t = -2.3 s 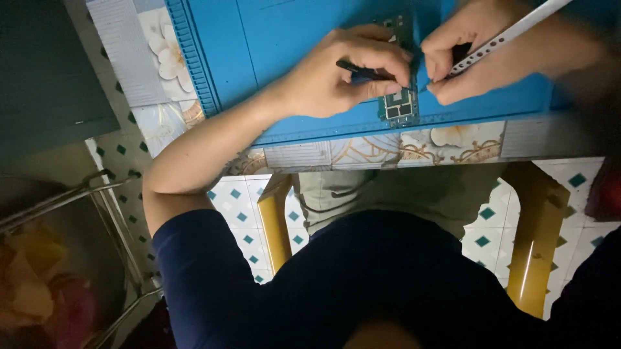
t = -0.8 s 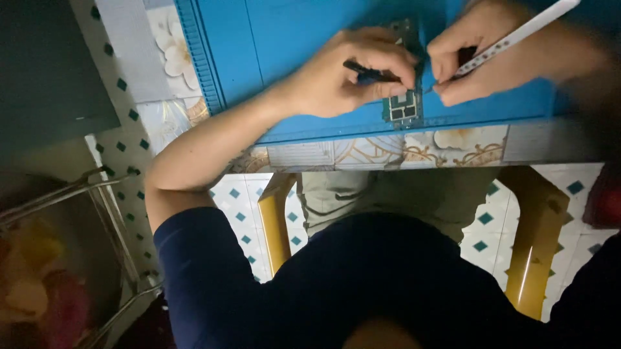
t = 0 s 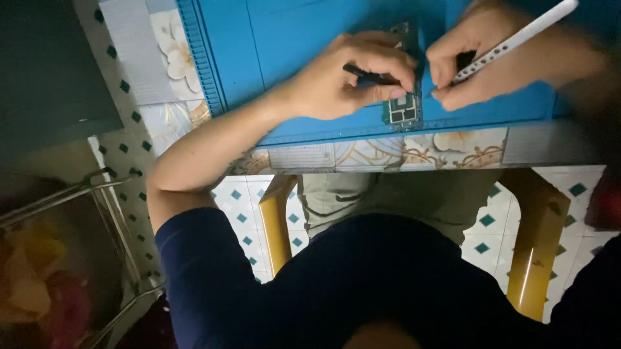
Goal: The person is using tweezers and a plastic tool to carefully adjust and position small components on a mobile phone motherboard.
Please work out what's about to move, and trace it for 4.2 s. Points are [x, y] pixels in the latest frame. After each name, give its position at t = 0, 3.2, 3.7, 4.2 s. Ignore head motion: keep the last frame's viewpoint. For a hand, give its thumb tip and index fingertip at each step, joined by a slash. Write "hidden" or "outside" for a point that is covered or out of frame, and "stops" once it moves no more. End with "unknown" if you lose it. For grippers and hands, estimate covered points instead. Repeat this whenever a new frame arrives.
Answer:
black plastic tool: [369, 75] [364, 44] [361, 58] [359, 70]
left hand: [408, 97]/[412, 92] [392, 20]/[402, 13] unknown

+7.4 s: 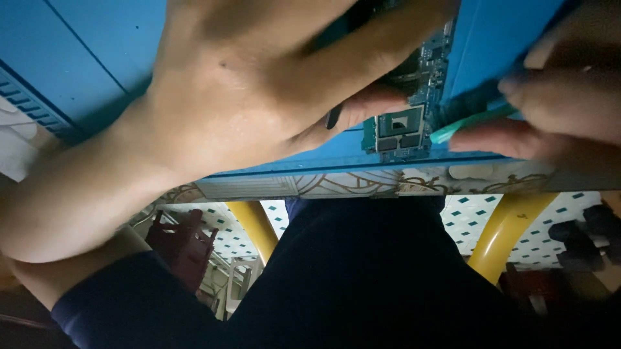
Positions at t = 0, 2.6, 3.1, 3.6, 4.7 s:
black plastic tool: [335, 114] hidden hidden [316, 35] [297, 47]
green and white toothbrush: [495, 114] [435, 106] [419, 92] [460, 75] hidden
right hand: [489, 130]/[490, 85] [450, 102]/[507, 103] [425, 95]/[429, 59] [436, 39]/[489, 18] outside

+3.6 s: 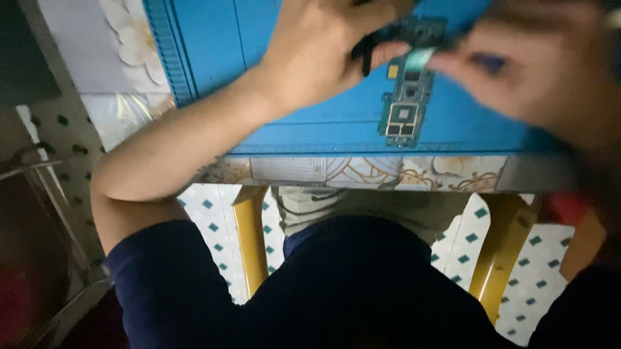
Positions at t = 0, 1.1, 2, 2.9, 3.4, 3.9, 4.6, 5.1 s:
black plastic tool: [368, 54] [364, 49] [363, 49] [363, 47] [360, 49] [351, 54] [347, 53] [349, 35]
green and white toothbrush: [441, 54] [542, 14] [524, 59] [436, 71] [554, 12] outside outside outside
left hand: [408, 40]/[404, 8] [410, 27]/[410, 9] [409, 35]/[405, 12] [402, 24]/[405, 11] [407, 30]/[403, 11] [385, 3]/[394, 1] outside [403, 10]/outside
right hand: [427, 67]/[452, 59] [427, 28]/[465, 18] [421, 115]/[425, 106] [427, 107]/[437, 98] [427, 75]/[453, 58] outside outside outside

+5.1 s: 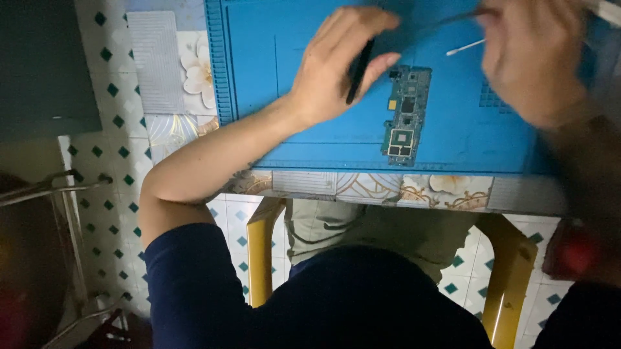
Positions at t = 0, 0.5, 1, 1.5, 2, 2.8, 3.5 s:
black plastic tool: [359, 73] [359, 53] [348, 23] [360, 37] [347, 45] [358, 29] [354, 37]
perforated metal tweezers: [456, 18] [476, 12] [499, 5] [503, 14] [510, 41] [503, 45] [501, 45]
left hand: [398, 57]/[394, 27] [388, 44]/[398, 30] [375, 30]/[383, 5] [386, 47]/[389, 16] [392, 51]/[390, 38] [392, 49]/[388, 30] [384, 38]/[391, 29]
right hand: [480, 18]/[487, 13] [513, 7]/[502, 11] outside/[486, 4] [475, 22]/[470, 18] [452, 41]/[463, 32] [452, 37]/[459, 23] [450, 37]/[459, 24]

